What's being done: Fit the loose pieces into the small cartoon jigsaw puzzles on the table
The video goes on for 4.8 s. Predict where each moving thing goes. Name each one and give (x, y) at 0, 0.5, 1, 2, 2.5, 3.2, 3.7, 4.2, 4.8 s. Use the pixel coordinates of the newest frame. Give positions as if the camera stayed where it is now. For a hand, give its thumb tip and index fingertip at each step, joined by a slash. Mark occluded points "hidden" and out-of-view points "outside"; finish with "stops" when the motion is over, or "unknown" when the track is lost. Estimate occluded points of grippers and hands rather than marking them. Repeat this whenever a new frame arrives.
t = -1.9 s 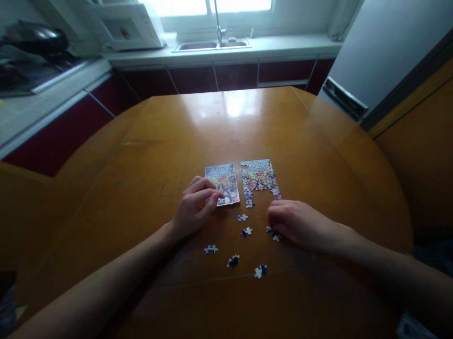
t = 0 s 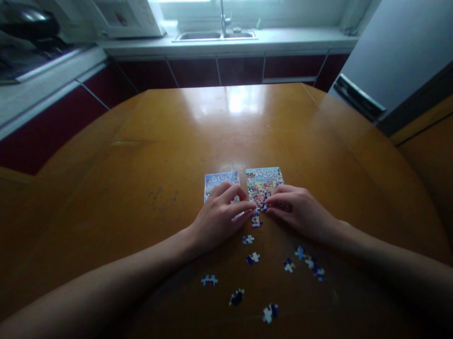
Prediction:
left hand: (253, 211)/(256, 209) (253, 214)/(258, 214) (253, 214)/(259, 209) (244, 210)/(254, 204) (213, 177)/(223, 174) (206, 169)/(214, 167) (210, 170)/(217, 168) (207, 167)/(214, 166) (211, 170)/(217, 168)
right hand: (269, 209)/(266, 209) (267, 210)/(264, 210) (268, 210)/(264, 214) (275, 207)/(271, 211) (274, 202)/(269, 205) (297, 178)/(289, 183) (309, 163)/(301, 164) (303, 166)/(297, 167) (284, 212)/(281, 218)

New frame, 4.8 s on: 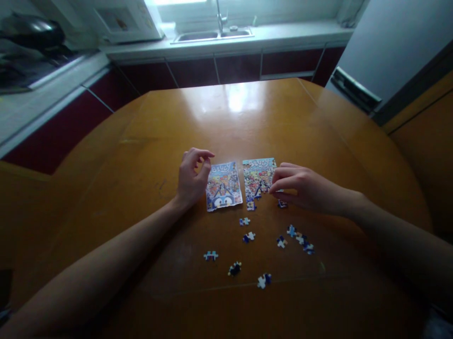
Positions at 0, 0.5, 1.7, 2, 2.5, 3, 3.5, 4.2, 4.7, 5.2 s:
black and navy puzzle piece: (235, 268) (235, 268) (234, 275) (266, 195) stops
left hand: (208, 161)/(213, 159) (212, 163)/(216, 160) (213, 165)/(218, 162) (217, 168)/(221, 165) (220, 170)/(224, 167) (239, 194)/(248, 187) (246, 200)/(255, 192) (263, 239)/(265, 217) (261, 230)/(262, 203) (269, 248)/(264, 216)
right hand: (274, 195)/(272, 201) (300, 227)/(300, 231) (240, 274)/(248, 279) (272, 196)/(268, 198) (267, 192)/(264, 196) (268, 191)/(266, 195) (276, 197)/(270, 199) (275, 196)/(272, 199) (275, 198)/(268, 198) (273, 200)/(267, 200)

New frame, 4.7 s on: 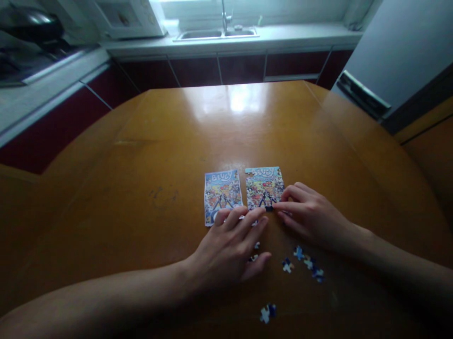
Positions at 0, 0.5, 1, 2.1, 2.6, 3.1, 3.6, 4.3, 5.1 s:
left hand: (266, 252)/(267, 220) (275, 276)/(270, 235) (271, 264)/(266, 226) (273, 270)/(272, 239) (273, 273)/(275, 249) (270, 263)/(274, 243) (242, 197)/(247, 199) (254, 221)/(263, 211) (252, 215)/(259, 208)
right hand: (282, 214)/(274, 213) (280, 217)/(272, 215) (281, 211)/(276, 214) (280, 209)/(274, 209) (279, 209)/(275, 211) (277, 209)/(274, 212) (276, 209)/(273, 211) (274, 208)/(271, 211) (280, 205)/(283, 210)

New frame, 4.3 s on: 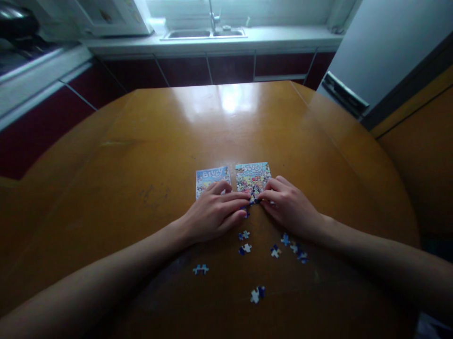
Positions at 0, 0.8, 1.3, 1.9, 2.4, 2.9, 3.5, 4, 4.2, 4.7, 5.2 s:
black and navy puzzle piece: (257, 200) (259, 195) (262, 255) stops
white and navy puzzle piece: (258, 294) (258, 294) (258, 294) (258, 294) (258, 294) (258, 294) (258, 298) (256, 296) (255, 281) (249, 287) (247, 285)
narrow light blue puzzle piece: (201, 269) (201, 269) (201, 269) (201, 269) (201, 269) (201, 269) (201, 269) (201, 269) (201, 269) (201, 269) (221, 242)
blue and purple puzzle piece: (302, 256) (302, 256) (302, 256) (302, 256) (302, 257) (300, 265) hidden hidden hidden hidden (300, 262)
left hand: (243, 214)/(252, 204) (241, 208)/(248, 201) (236, 204)/(245, 199) (236, 202)/(244, 199) (235, 199)/(241, 198) (216, 179)/(226, 184) (216, 179)/(225, 185) (217, 180)/(226, 186) (217, 180)/(227, 186) (187, 159)/(207, 167) (180, 156)/(201, 165)
right hand: (262, 200)/(260, 204) (267, 197)/(270, 202) (278, 235)/(279, 238) (305, 230)/(303, 237) (309, 262)/(312, 263) (293, 268)/(288, 272) (264, 292)/(266, 301) (264, 291)/(269, 303) (264, 285)/(245, 280) (256, 291)/(247, 294) (202, 273)/(204, 271)

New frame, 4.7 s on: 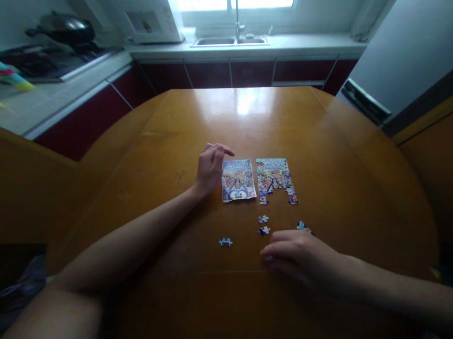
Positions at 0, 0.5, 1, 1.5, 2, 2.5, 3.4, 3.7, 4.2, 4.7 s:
narrow light blue puzzle piece: (226, 242) (245, 220) (265, 197) (281, 186) (273, 190) stops
left hand: (222, 146)/(234, 156) (216, 143)/(229, 154) (234, 157)/(242, 167) (261, 195)/(267, 195) (264, 201)/(272, 195) (265, 201)/(272, 195) (266, 204)/(271, 190) (254, 180)/(260, 172) (230, 156)/(235, 154) (223, 152)/(230, 152)
right hand: (274, 261)/(266, 264) (226, 244)/(227, 243) (268, 201)/(265, 203) (284, 190)/(287, 187) (278, 192)/(280, 191) (278, 191)/(280, 190) (283, 192)/(283, 196) (289, 184)/(283, 187) (285, 191)/(274, 190) (296, 182)/(284, 184)

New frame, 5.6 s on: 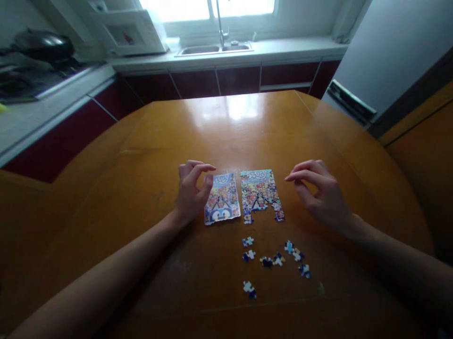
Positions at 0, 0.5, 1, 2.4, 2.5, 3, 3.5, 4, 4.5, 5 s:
cream and blue puzzle piece: (297, 255) (297, 255) (297, 255) (297, 255) (290, 237) (274, 202) (269, 206) stops
left hand: (211, 175)/(215, 172) (243, 232)/(249, 229) stops
right hand: (296, 182)/(287, 185) (289, 196)/(282, 197) (310, 239)/(309, 244) (305, 250)/(306, 257) (298, 237)/(300, 242) (276, 206)/(272, 203) (273, 206)/(267, 206) (273, 208)/(271, 207) stops

